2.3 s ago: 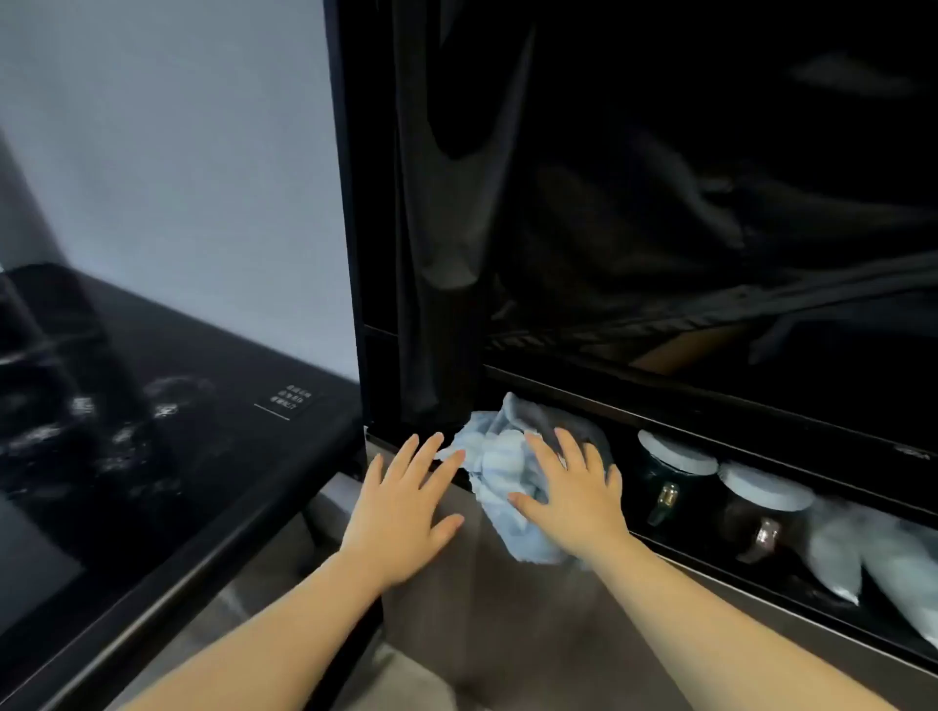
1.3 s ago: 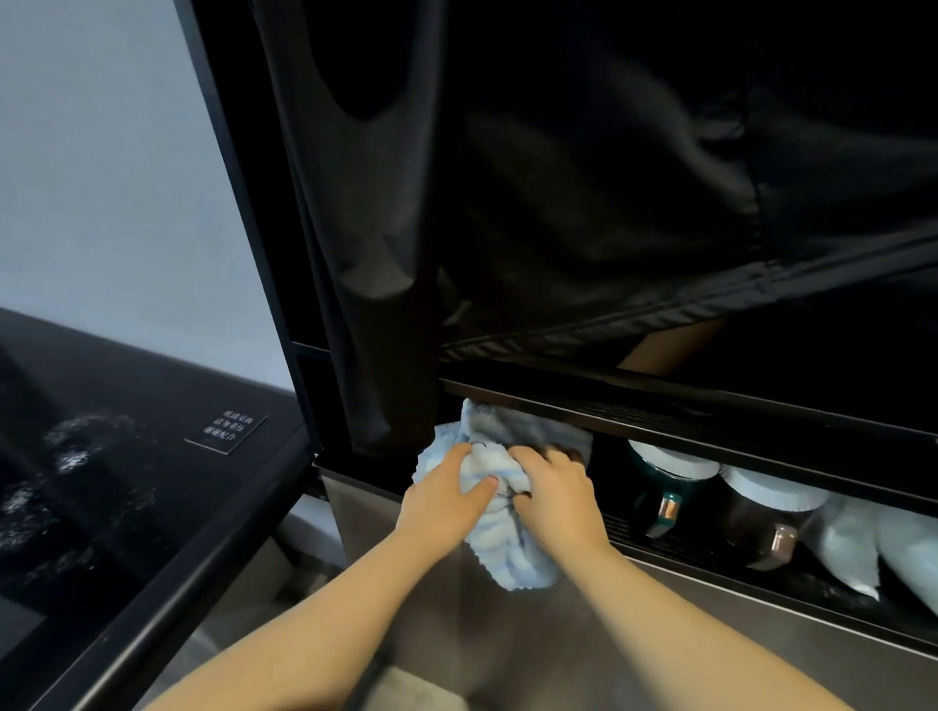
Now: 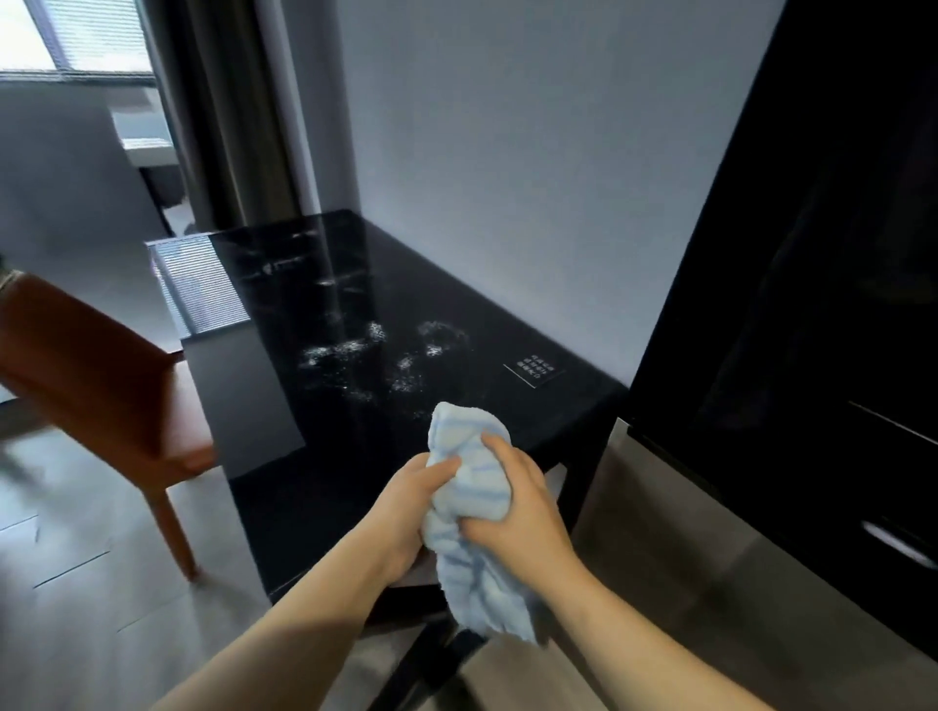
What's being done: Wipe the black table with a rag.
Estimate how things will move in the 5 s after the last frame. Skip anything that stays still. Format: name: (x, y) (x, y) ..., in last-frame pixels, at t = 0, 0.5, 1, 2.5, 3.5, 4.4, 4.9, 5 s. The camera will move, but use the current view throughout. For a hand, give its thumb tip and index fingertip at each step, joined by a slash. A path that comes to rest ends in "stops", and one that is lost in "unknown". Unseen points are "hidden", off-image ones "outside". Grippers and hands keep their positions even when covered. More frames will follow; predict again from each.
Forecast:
light blue striped rag: (473, 513) (510, 457) (532, 414) (514, 417) (523, 398) (522, 409) (565, 390) (583, 383)
left hand: (460, 457)/(475, 467) (385, 441)/(388, 415) (442, 426)/(424, 383) (439, 431)/(415, 392) stops
right hand: (449, 497)/(460, 447) (509, 448)/(514, 413) (494, 422)/(524, 397) (500, 420)/(496, 415) (512, 401)/(512, 393) (516, 423)/(514, 400) (551, 389)/(560, 377) (564, 368)/(581, 363)

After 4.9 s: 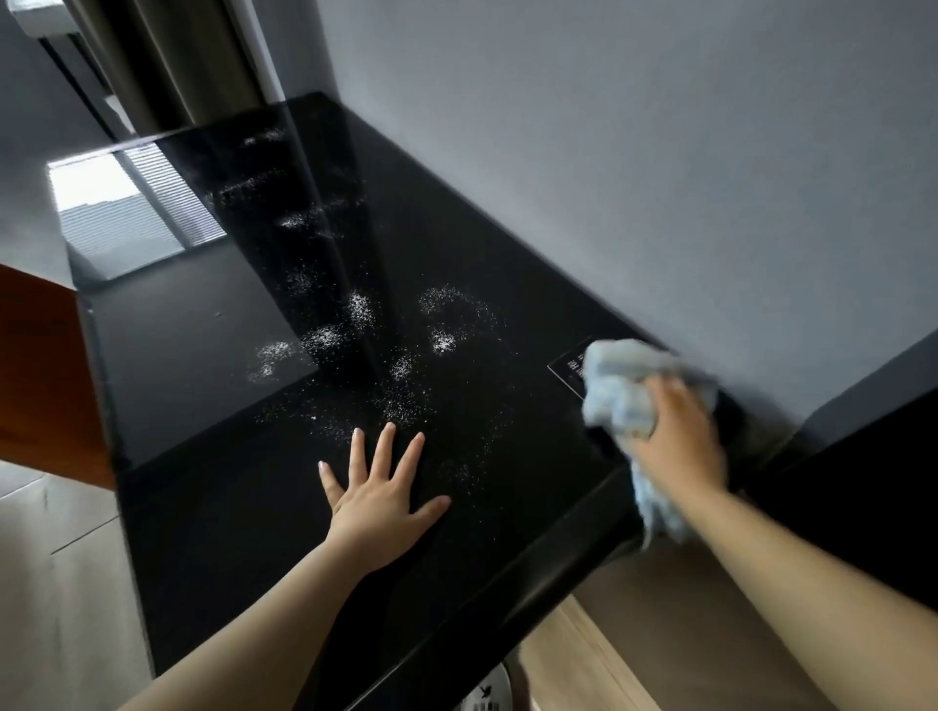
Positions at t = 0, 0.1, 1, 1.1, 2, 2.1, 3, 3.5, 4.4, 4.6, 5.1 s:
light blue striped rag: (645, 418) (674, 405) (612, 454) (573, 483) (366, 649) (337, 672) outside (373, 648) (209, 645) (278, 605) (471, 604)
left hand: (445, 491)/(417, 425) (446, 490)/(418, 425) (434, 501)/(419, 439) (411, 524)/(408, 456) (292, 623)/(332, 550) (290, 622)/(329, 569) (198, 700)/(251, 612) (203, 685)/(229, 618) (130, 602)/(155, 551) (99, 571)/(140, 519) (227, 585)/(257, 526)
right hand: (624, 418)/(636, 394) (646, 382)/(670, 371) (588, 439)/(596, 432) (549, 474)/(559, 462) unknown

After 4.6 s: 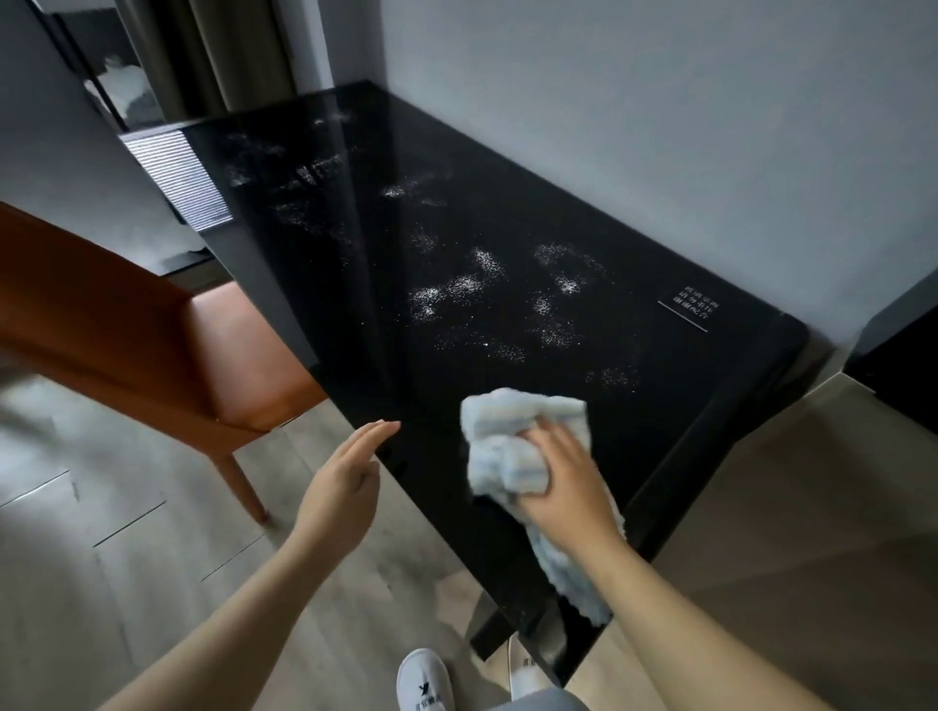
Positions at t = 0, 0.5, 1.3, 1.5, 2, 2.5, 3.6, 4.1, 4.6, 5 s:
light blue striped rag: (531, 469) (675, 458) (700, 416) (636, 434) (694, 378) (739, 326) (701, 337) (696, 346) (668, 359) (682, 353)
left hand: (370, 457)/(397, 414) (477, 462)/(482, 420) (528, 437)/(524, 397) (549, 435)/(528, 392) (563, 419)/(533, 378) (563, 419)/(532, 383) (563, 419)/(534, 386) (554, 423)/(535, 384) (560, 419)/(532, 391) (557, 421)/(529, 396)
right hand: (510, 469)/(508, 438) (665, 455)/(665, 445) (674, 409)/(682, 400) (614, 464)/(621, 424) (679, 387)/(671, 365) (724, 312)/(742, 305) (676, 334)/(676, 324) (679, 329)/(685, 333) (647, 353)/(646, 360) (667, 351)/(665, 364)

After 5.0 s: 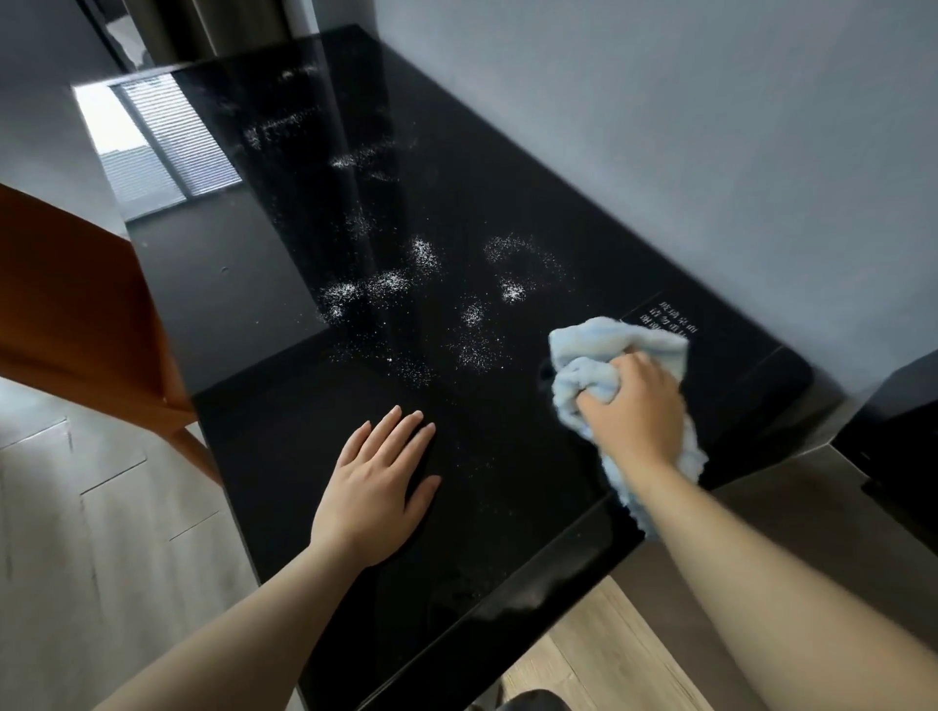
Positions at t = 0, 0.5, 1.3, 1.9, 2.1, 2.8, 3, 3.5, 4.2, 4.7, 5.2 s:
light blue striped rag: (621, 396) (562, 418) (528, 444) (628, 394) (554, 415) (542, 420) (595, 402) (496, 474) (408, 504) (329, 531) (386, 619)
left hand: (436, 471)/(426, 429) (436, 472)/(426, 432) (419, 436)/(413, 390) (419, 432)/(380, 375) (418, 432)/(380, 375) (417, 433)/(380, 375) (406, 424)/(382, 376) (348, 442)/(366, 393) (278, 476)/(318, 438) (281, 388)/(322, 380) (318, 367)/(359, 353)
right hand: (601, 392)/(601, 405) (536, 420)/(550, 428) (508, 460)/(515, 457) (607, 389)/(611, 391) (526, 442)/(540, 422) (524, 438)/(534, 423) (571, 412)/(581, 400) (474, 467)/(480, 461) unknown

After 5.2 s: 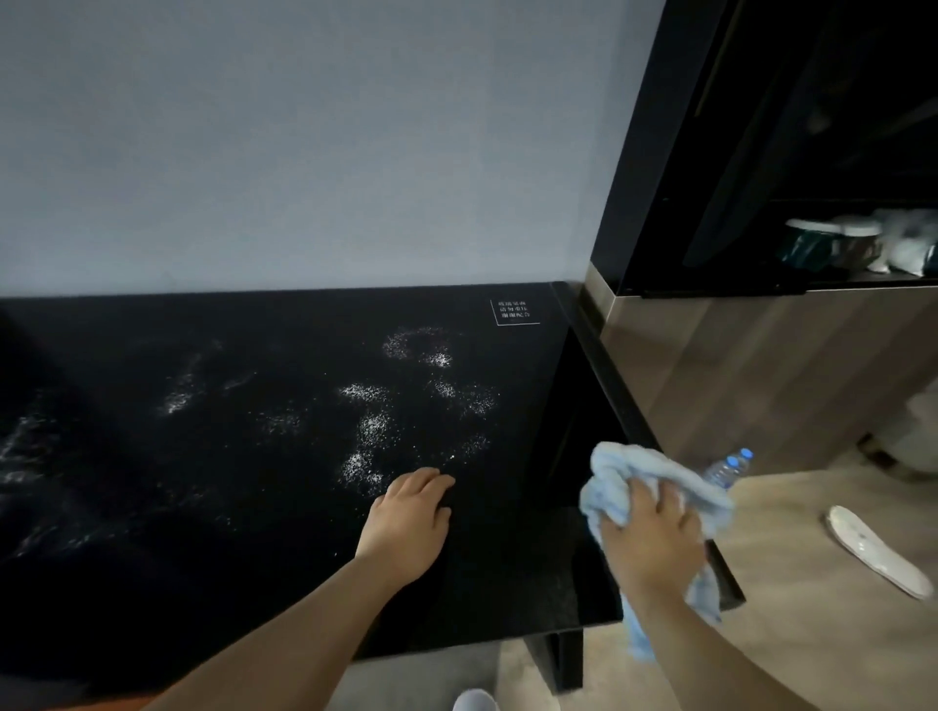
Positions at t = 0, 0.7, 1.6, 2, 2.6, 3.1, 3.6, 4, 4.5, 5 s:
light blue striped rag: (654, 520) (544, 406) (548, 314) (450, 305) (466, 306) (441, 303) (435, 317) (452, 328) (447, 341) (459, 298)
left hand: (446, 496)/(451, 462) (422, 408)/(410, 374) (412, 377)/(356, 341) (414, 382)/(354, 342) (414, 379)/(357, 339) stops
right hand: (609, 516)/(632, 497) (524, 399)/(527, 375) (536, 300)/(541, 303) (433, 315)/(428, 308) (447, 317)/(447, 299) (423, 314)/(425, 302) (422, 330)/(423, 327) (438, 345)/(437, 340) (443, 355)/(438, 359) (455, 322)/(461, 309)

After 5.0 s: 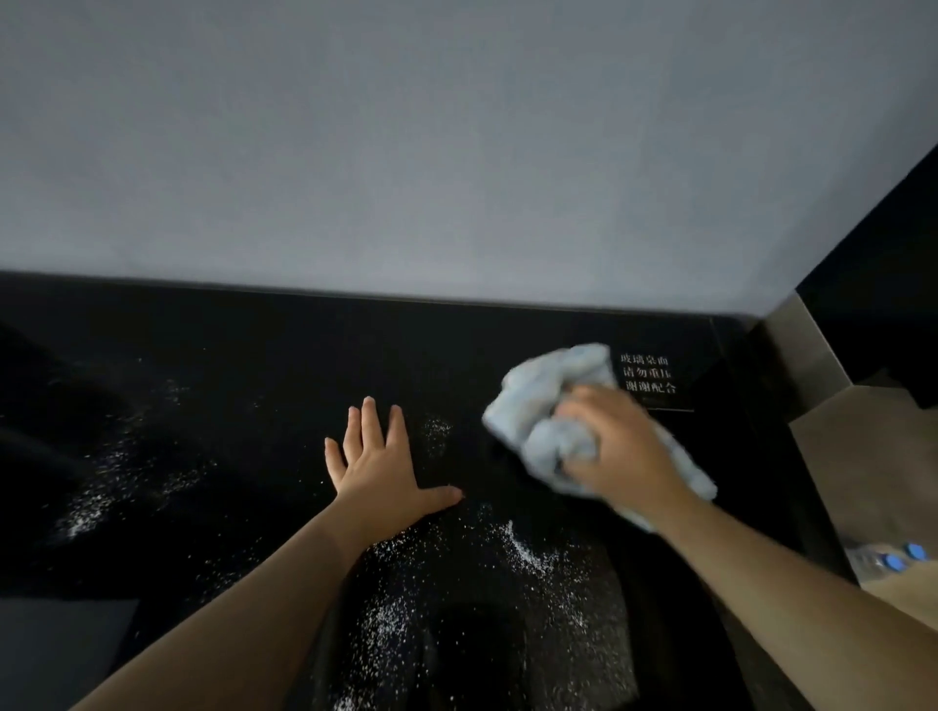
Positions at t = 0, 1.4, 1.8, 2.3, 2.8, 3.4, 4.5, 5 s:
light blue striped rag: (576, 425) (617, 399) (550, 394) (495, 383) (512, 362) (539, 548) hidden (688, 675)
left hand: (461, 487)/(391, 396) (442, 500)/(398, 399) (376, 522)/(350, 414) (374, 523)/(350, 417) (371, 522)/(349, 417) (353, 530)/(338, 449) (352, 656)/(326, 570) (355, 683)/(326, 595)
right hand: (562, 483)/(578, 452) (591, 380)/(589, 366) (518, 382)/(528, 355) (471, 383)/(472, 356) (485, 359)/(487, 352) (521, 587)/(510, 583) unknown

